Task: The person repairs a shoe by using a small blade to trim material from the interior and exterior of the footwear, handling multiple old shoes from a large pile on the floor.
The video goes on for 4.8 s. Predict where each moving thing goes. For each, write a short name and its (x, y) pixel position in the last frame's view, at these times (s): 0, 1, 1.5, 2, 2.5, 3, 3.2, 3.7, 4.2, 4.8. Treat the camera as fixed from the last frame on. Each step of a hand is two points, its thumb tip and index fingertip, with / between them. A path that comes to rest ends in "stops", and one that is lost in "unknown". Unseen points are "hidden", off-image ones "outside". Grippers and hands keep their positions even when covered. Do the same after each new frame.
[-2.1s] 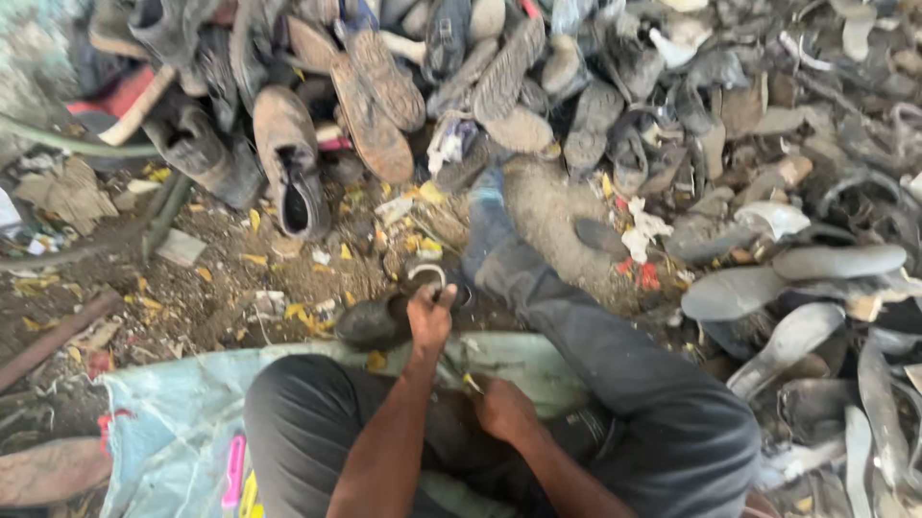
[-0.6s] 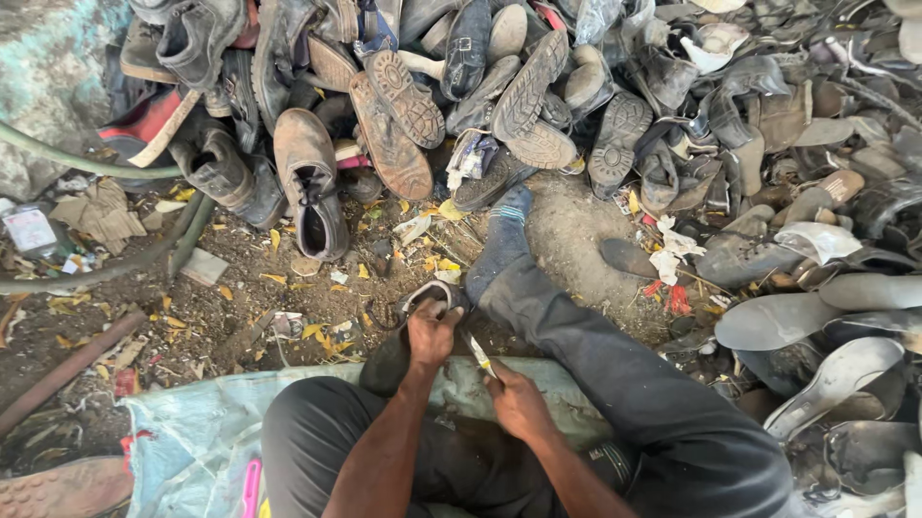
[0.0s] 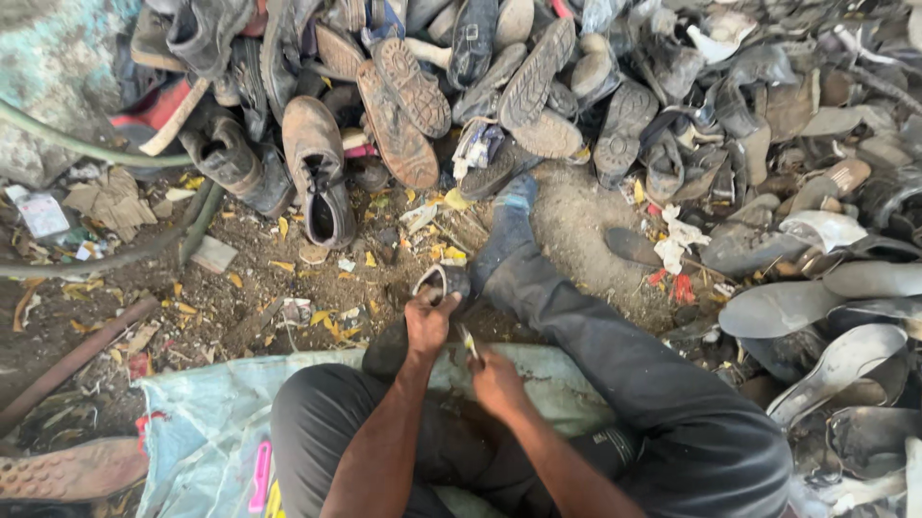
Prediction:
yellow-handled knife: (470, 345) (477, 366) (485, 341) (492, 382) (489, 399) (480, 412) (476, 453) (481, 426) (450, 322) (458, 357)
black shoe upper with pale lining: (418, 314) (457, 309) (473, 306) (473, 309) (473, 307) (465, 311) (457, 320) (417, 314) (400, 320) (406, 330)
left hand: (457, 299)/(448, 306) (457, 330)/(453, 323) (473, 328)/(469, 325) (475, 329)/(470, 324) (478, 323)/(479, 325) (463, 314)/(466, 324) (452, 316)/(457, 318) (444, 321)/(438, 317) (432, 347)/(421, 351) (422, 360)/(413, 361)
right hand: (471, 362)/(471, 353) (477, 378)/(478, 359) (487, 354)/(484, 342) (492, 397)/(491, 382) (485, 414)/(487, 402) (473, 435)/(477, 420) (473, 485)/(479, 466) (481, 461)/(489, 430) (476, 348)/(464, 322) (473, 373)/(471, 365)

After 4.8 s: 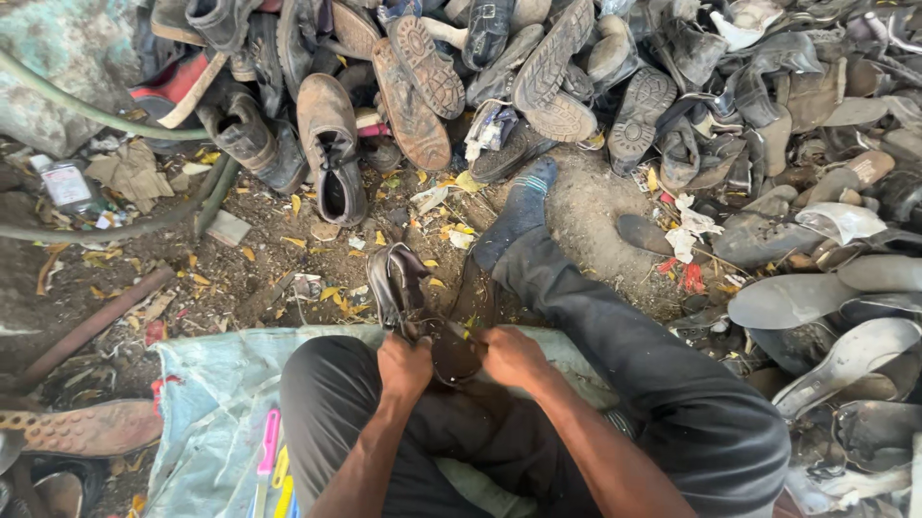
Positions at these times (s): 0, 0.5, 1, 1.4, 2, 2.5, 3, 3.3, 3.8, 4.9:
yellow-handled knife: (464, 334) (462, 351) (494, 370) (550, 418) (542, 402) (545, 356) (526, 370) (522, 358) (518, 336) (529, 324)
black shoe upper with pale lining: (413, 307) (410, 351) (460, 415) (437, 420) (436, 426) (361, 306) (485, 306) (487, 304) (236, 252) hidden
dark brown shoe sole: (473, 298) (473, 298) (473, 298) (473, 298) (473, 298) (473, 298) (473, 298) (473, 298) (473, 298) (281, 277)
left hand: (428, 336)/(420, 336) (424, 378)/(419, 382) (450, 432)/(448, 417) (436, 441)/(428, 415) (443, 459)/(443, 443) (408, 341)/(400, 337) (503, 360)/(477, 312) (478, 322)/(464, 308) (268, 256)/(258, 257) (288, 357)/(282, 329)
right hand: (478, 349)/(476, 341) (490, 366)/(476, 354) (509, 389)/(501, 373) (574, 437)/(552, 409) (564, 413)/(541, 392) (552, 379)/(557, 353) (533, 388)/(535, 368) (528, 379)/(531, 355) (527, 362)/(532, 342) (537, 355)/(541, 337)

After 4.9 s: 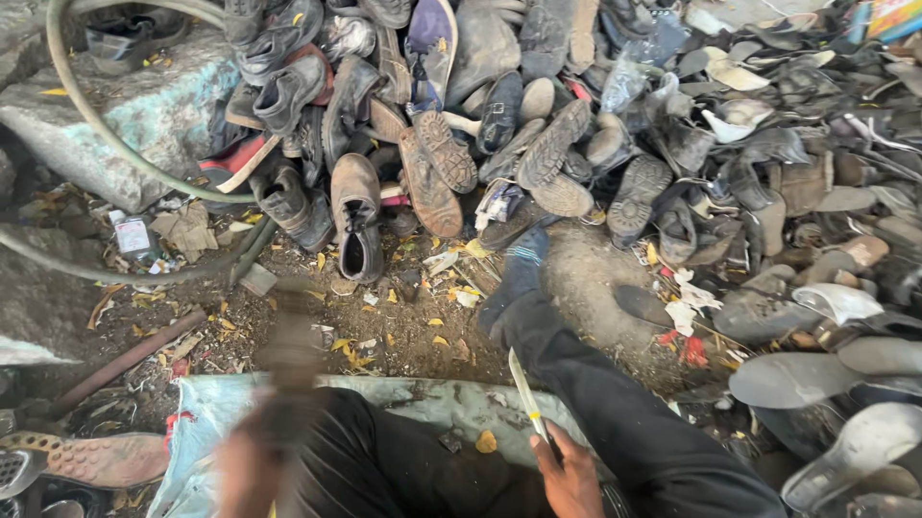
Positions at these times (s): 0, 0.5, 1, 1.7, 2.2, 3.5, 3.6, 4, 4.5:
yellow-handled knife: (530, 406) (499, 416) (506, 414) (486, 426) (451, 371) (448, 379) (444, 371) (448, 379) (445, 391)
dusty brown lace-up shoe: (357, 217) (354, 207) (375, 241) (441, 325) stops
left hand: (288, 421)/(287, 392) (388, 262)/(366, 254) (374, 284)/(372, 288) (428, 359)/(431, 351) (424, 364)/(423, 359) (424, 357)/(420, 353) stops
right hand: (536, 441)/(542, 422) (509, 438)/(510, 425) (510, 439)/(512, 425) (491, 461)/(501, 441) (463, 396)/(466, 376) (463, 412)/(459, 374) (459, 397)/(454, 365) (454, 397)/(453, 379) (453, 413)/(448, 402)

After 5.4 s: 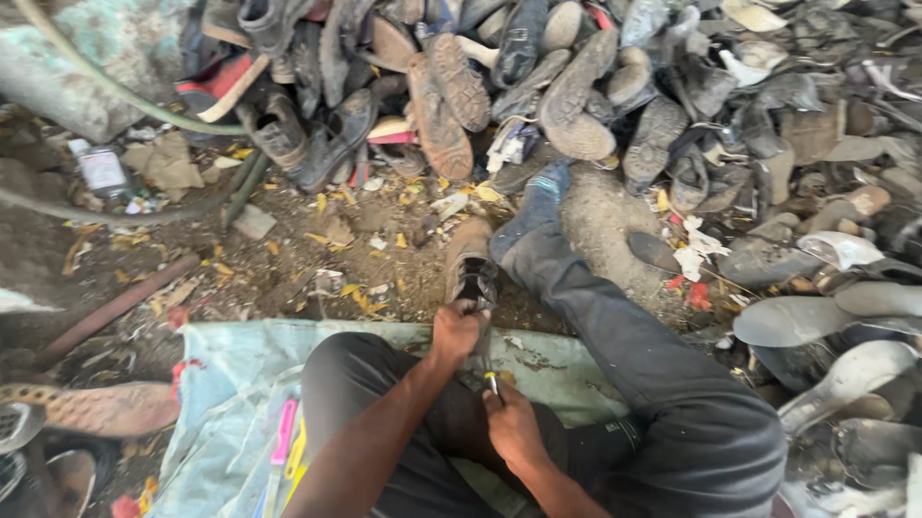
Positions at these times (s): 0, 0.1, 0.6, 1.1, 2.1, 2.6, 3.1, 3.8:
yellow-handled knife: (490, 374) (496, 373) (510, 350) (505, 355) (481, 364) (494, 366) (523, 349) (515, 350)
dusty brown lace-up shoe: (470, 275) (469, 279) (470, 269) (466, 269) (469, 269) (474, 271) (441, 312) (436, 311)
left hand: (486, 312)/(479, 308) (492, 317)/(487, 313) (501, 307)/(499, 304) (492, 308)/(493, 304) (476, 295)/(475, 287) (464, 319)/(468, 321) (504, 312)/(498, 313) (500, 295)/(494, 294)
right hand: (486, 387)/(486, 389) (498, 392)/(490, 387) (511, 364)/(506, 359) (506, 371)/(502, 364) (475, 385)/(466, 389) (493, 384)/(486, 385) (529, 365)/(527, 353) (518, 363)/(516, 351)

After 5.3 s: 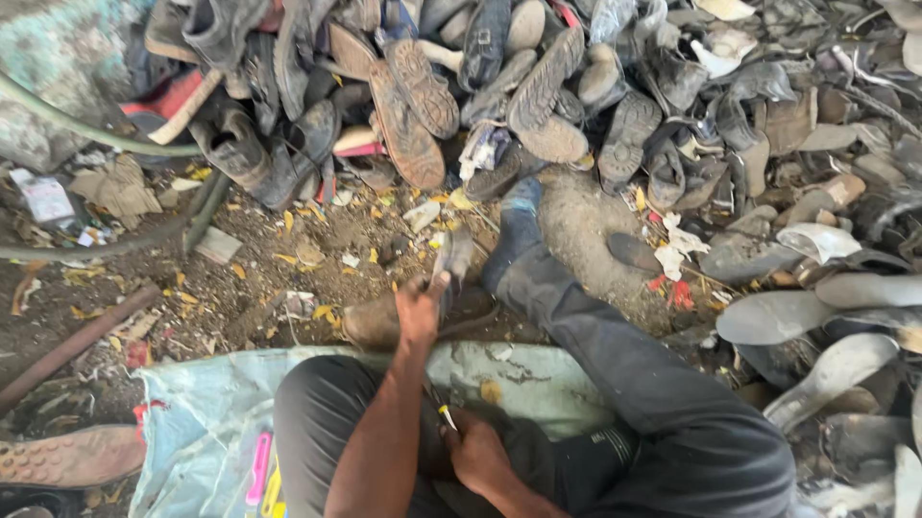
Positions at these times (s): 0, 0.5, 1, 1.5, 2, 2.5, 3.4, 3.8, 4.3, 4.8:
yellow-handled knife: (442, 409) (472, 366) (487, 365) (462, 328) (458, 345) (444, 371) (461, 379) (499, 360) (497, 351) (484, 346)
dusty brown lace-up shoe: (411, 307) (419, 299) (444, 289) (447, 289) (444, 286) (440, 290) (448, 270) (454, 269) (446, 269) (434, 268)
left hand: (446, 273)/(443, 279) (413, 307)/(427, 286) (447, 300)/(443, 292) (461, 307)/(448, 296) (452, 299)/(448, 294) (442, 288)/(439, 286) (439, 332)/(432, 329) (483, 308)/(469, 317) (477, 307)/(465, 318) (464, 304)/(458, 316)
right hand: (443, 422)/(441, 403) (477, 392)/(480, 373) (482, 384)/(483, 371) (463, 341)/(465, 341) (457, 357)/(457, 365) (449, 388)/(444, 394) (463, 404)/(460, 413) (497, 372)/(494, 378) (499, 373)/(495, 371) (488, 374)/(482, 370)

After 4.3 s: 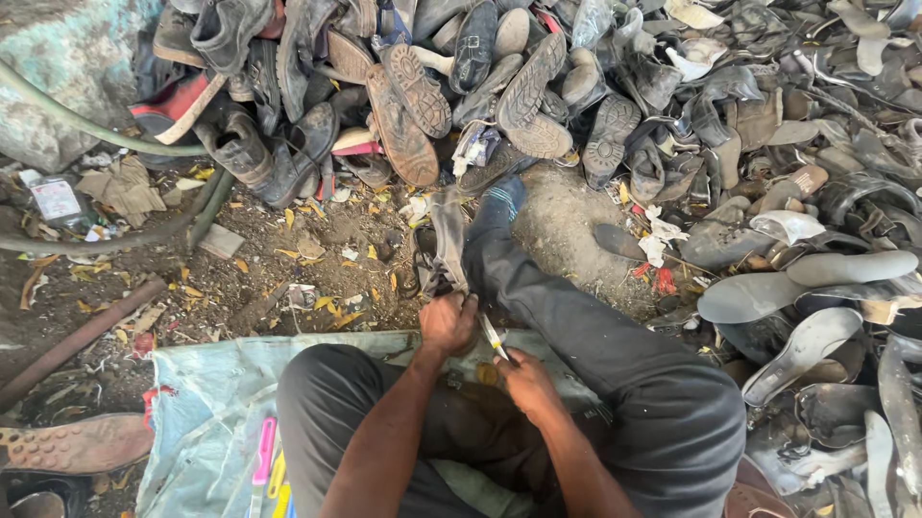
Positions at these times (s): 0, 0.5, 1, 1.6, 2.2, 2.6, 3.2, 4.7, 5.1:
yellow-handled knife: (494, 340) (482, 335) (479, 350) (475, 339) (479, 356) (478, 361) (476, 364) (448, 365) (445, 359)
dusty brown lace-up shoe: (445, 262) (433, 262) (429, 269) (423, 268) (429, 269) (435, 263) (447, 287) (412, 288) (401, 271)
left hand: (475, 297)/(463, 308) (462, 295)/(456, 307) (449, 291)/(444, 313) (444, 290)/(450, 308) (436, 287)/(435, 301) (438, 291)/(435, 302) (443, 295)/(436, 306) (380, 314)/(374, 321) (481, 316)/(479, 290)
right hand: (496, 359)/(492, 358) (486, 361)/(480, 358) (477, 370)/(481, 359) (474, 365)/(479, 350) (477, 381)/(479, 371) (475, 386)/(483, 364) (475, 393)/(486, 377) (463, 400)/(466, 381) (446, 397)/(456, 390)

